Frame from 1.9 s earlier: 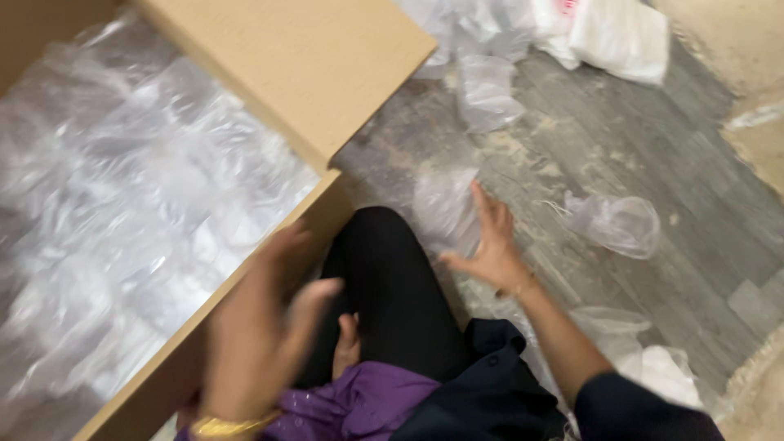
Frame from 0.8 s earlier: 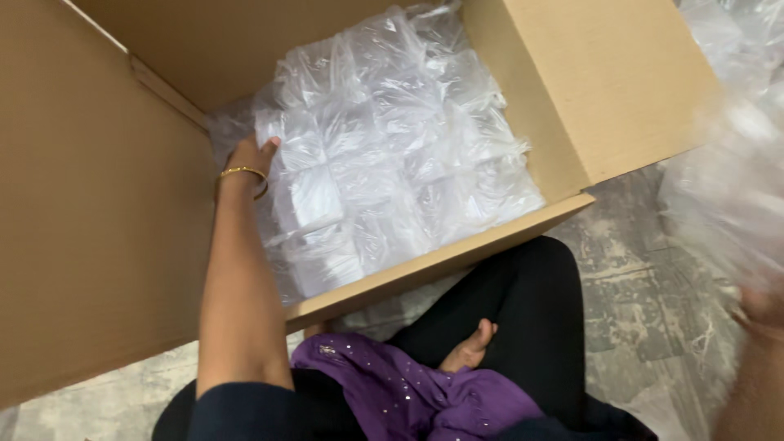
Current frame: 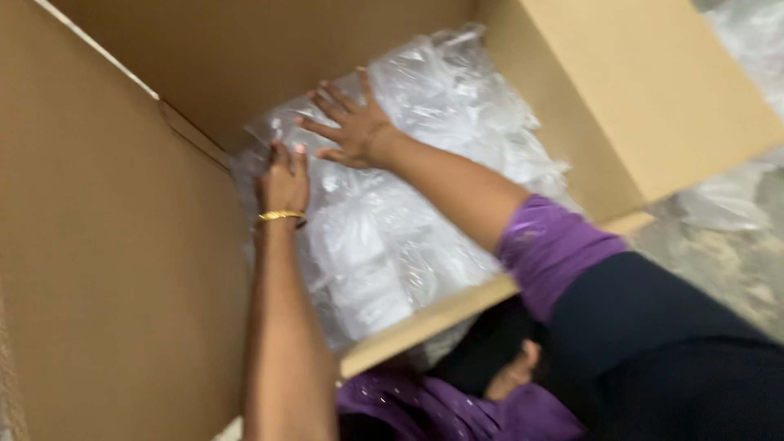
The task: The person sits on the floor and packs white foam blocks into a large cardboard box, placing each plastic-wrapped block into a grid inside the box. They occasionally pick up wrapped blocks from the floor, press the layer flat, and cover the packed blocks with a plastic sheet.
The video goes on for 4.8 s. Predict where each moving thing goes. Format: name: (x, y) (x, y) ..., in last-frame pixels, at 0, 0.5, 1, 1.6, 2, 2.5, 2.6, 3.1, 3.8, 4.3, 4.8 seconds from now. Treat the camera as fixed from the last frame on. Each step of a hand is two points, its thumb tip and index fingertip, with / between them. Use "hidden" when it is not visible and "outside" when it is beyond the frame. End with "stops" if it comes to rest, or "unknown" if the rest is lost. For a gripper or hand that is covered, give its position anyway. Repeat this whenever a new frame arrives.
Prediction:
large cardboard box: (380, 184) (380, 184) (380, 184) (380, 184) (380, 184) (380, 184) (380, 184) (380, 184) (380, 184) (398, 133) (278, 142)
plastic-wrapped foam block: hidden outside (643, 373) (696, 400) (261, 179) (246, 174) (246, 177) hidden hidden hidden hidden
plastic-wrapped foam block: outside outside outside outside outside outside (772, 298) (224, 129) (263, 167) hidden hidden
right hand: (319, 157)/(301, 121) outside (610, 397)/(649, 344) (603, 407)/(732, 359) outside (735, 374)/outside (725, 320)/outside (260, 160)/(181, 114) (264, 199)/(261, 152) (482, 237)/(472, 214) (428, 216)/(412, 206)

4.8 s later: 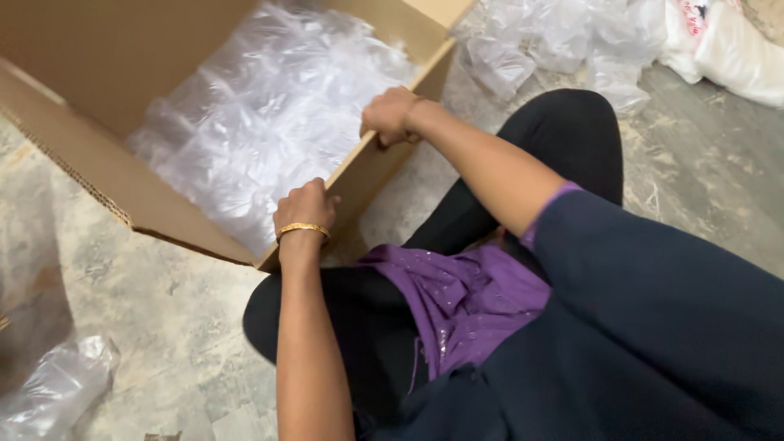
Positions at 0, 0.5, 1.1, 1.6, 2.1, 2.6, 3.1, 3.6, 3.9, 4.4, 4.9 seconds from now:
large cardboard box: (251, 123) (241, 126) (275, 123) (251, 173) stops
plastic-wrapped foam block: hidden hidden hidden hidden hidden hidden hidden (458, 121) (477, 71) (387, 119) (390, 118)
left hand: (338, 200)/(322, 199) (327, 216)/(315, 201) (401, 141)/(379, 134) unknown
right hand: (388, 147)/(374, 144) (371, 161)/(345, 149) outside outside (562, 52)/(579, 30) (525, 11)/outside (399, 62)/(378, 32) (471, 118)/(441, 97) (499, 99)/(491, 63) (453, 174)/(443, 145) (463, 184)/(451, 141)

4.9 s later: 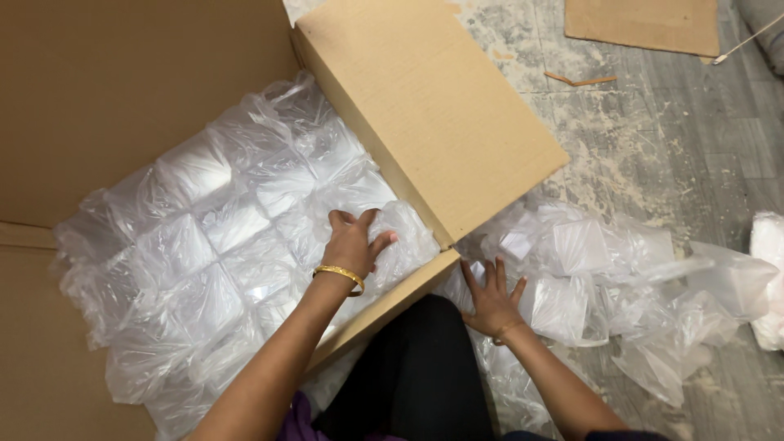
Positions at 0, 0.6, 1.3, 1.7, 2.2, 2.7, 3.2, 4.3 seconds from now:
plastic-wrapped foam block: (478, 279) (455, 319) (350, 177) (357, 175) (358, 182) (360, 191) stops
plastic-wrapped foam block: hidden hidden (491, 254) (520, 256) (326, 151) (326, 135) (325, 145) (325, 145)
plastic-wrapped foam block: hidden hidden hidden hidden (499, 304) (499, 304) (516, 300) (280, 94)
plastic-wrapped foam block: hidden hidden hidden hidden hidden hidden (494, 353) (485, 321)
left hand: (393, 235)/(374, 212) (453, 340)/(422, 258) (352, 194)/(305, 164) (364, 181)/(336, 138) (317, 172)/(280, 137) (320, 127)/(301, 111) (486, 298)/(480, 228) (284, 89)/(262, 113)
right hand: (458, 315)/(466, 262) (445, 372)/(498, 274) (462, 274)/(483, 236) (517, 282)/(549, 253) (485, 263)/(496, 228) (486, 335)/(488, 267) (517, 329)/(537, 276) (511, 340)/(491, 292)

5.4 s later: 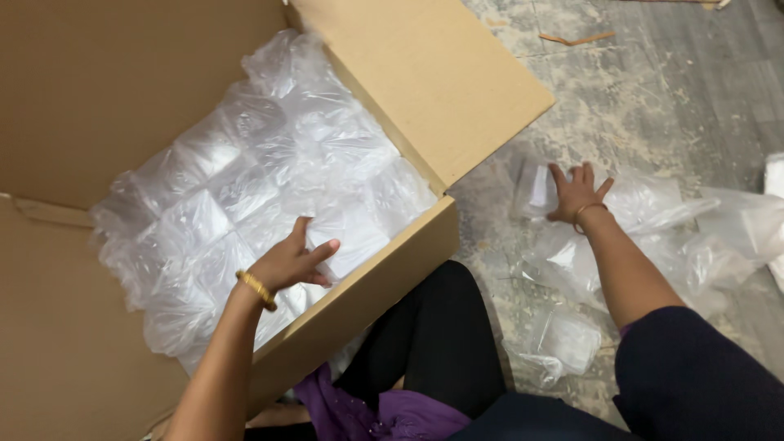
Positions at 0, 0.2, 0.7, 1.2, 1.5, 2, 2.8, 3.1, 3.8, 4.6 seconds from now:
plastic-wrapped foam block: (543, 190) (518, 209) (373, 255) (315, 187) (314, 185) (314, 185) (314, 185) (314, 185) hidden hidden
plastic-wrapped foam block: (566, 263) (566, 263) (566, 263) (560, 282) (545, 278) (491, 319) (233, 160) (255, 120) hidden hidden
plastic-wrapped foam block: hidden hidden hidden hidden hidden (488, 236) (486, 241) (537, 239) (318, 137) hidden
plastic-wrapped foam block: (566, 341) (566, 341) (566, 341) (566, 341) (566, 341) (566, 341) (566, 341) (566, 341) (566, 341) (522, 286)
left hand: (337, 245)/(307, 220) (349, 239)/(320, 217) (360, 243)/(322, 189) (305, 185)/(265, 167) (313, 184)/(270, 152) (499, 322)/(471, 263) (224, 165)/(189, 151) (239, 110)/(204, 106) (264, 141)/(231, 116) (349, 159)/(323, 129)
right hand: (540, 222)/(548, 159) (516, 234)/(528, 172) (423, 298)/(438, 220) (529, 301)/(560, 260) (507, 292)/(538, 248) (520, 305)/(491, 262) (475, 258)/(489, 212) (531, 245)/(562, 219) (390, 177)/(405, 130) (519, 317)/(569, 267)

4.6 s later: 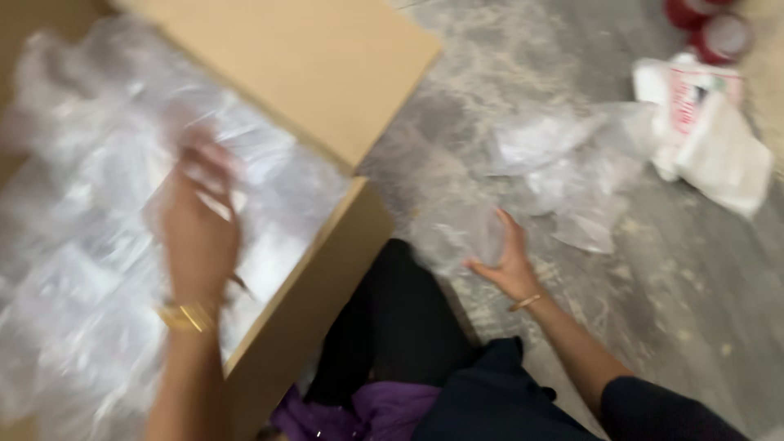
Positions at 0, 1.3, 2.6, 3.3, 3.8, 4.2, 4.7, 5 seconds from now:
plastic-wrapped foam block: (564, 186) (324, 254) hidden hidden hidden hidden hidden hidden
plastic-wrapped foam block: (608, 172) (608, 172) (146, 232) (130, 247) hidden hidden hidden hidden
plastic-wrapped foam block: (588, 227) (588, 227) (588, 227) (495, 210) (346, 272) (179, 362) (199, 338) (186, 344)
plastic-wrapped foam block: (535, 141) (535, 141) (535, 141) (535, 141) (535, 141) (525, 130) (452, 150) (404, 138)
left hand: (236, 160)/(193, 133) (226, 298)/(164, 260) (108, 241)/(46, 223) (111, 207)/(58, 191) (325, 298)/(273, 235) (139, 363)/(106, 351) (184, 341)/(142, 332) (157, 363)/(75, 354)
right hand: (464, 268)/(496, 209) (382, 253)/(363, 209) (232, 264)/(181, 215) (484, 244)/(513, 185) (405, 300)/(423, 224) (506, 138)/(555, 109) (450, 176)/(475, 143) (374, 203)/(386, 119)

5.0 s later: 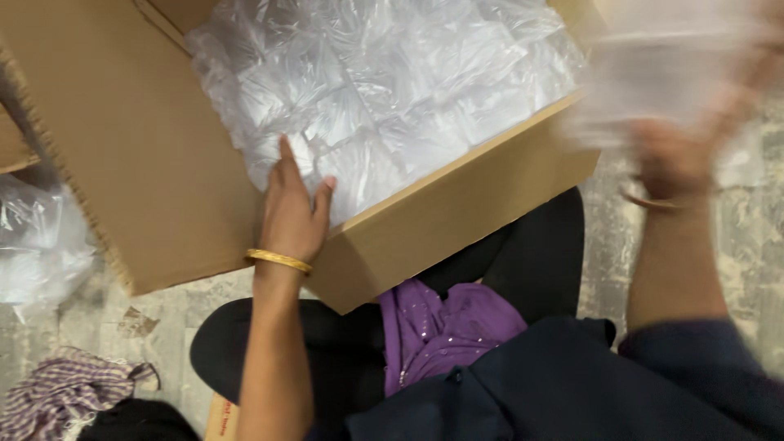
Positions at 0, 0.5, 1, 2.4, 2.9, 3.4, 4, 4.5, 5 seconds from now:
large cardboard box: (368, 110) (368, 110) (368, 110) (374, 104) (392, 104) stops
plastic-wrapped foam block: (668, 67) (287, 150) (294, 161) hidden hidden hidden hidden hidden hidden
plastic-wrapped foam block: (730, 157) (730, 157) (730, 157) (730, 157) (730, 157) (730, 157) (642, 172) (590, 181) outside
plastic-wrapped foam block: outside outside outside outside outside (673, 187) (500, 177) (311, 144) hidden
left hand: (327, 179)/(273, 139) (339, 179)/(296, 145) (359, 182)/(301, 163) (326, 272)/(295, 200) unknown
right hand: (579, 128)/(652, 45) (347, 189)/(295, 119) (361, 208)/(302, 168) (439, 216)/(424, 199) (770, 219)/outside (658, 206)/(701, 175) (589, 225)/(605, 180) (573, 202)/(630, 169) (395, 25)/outside

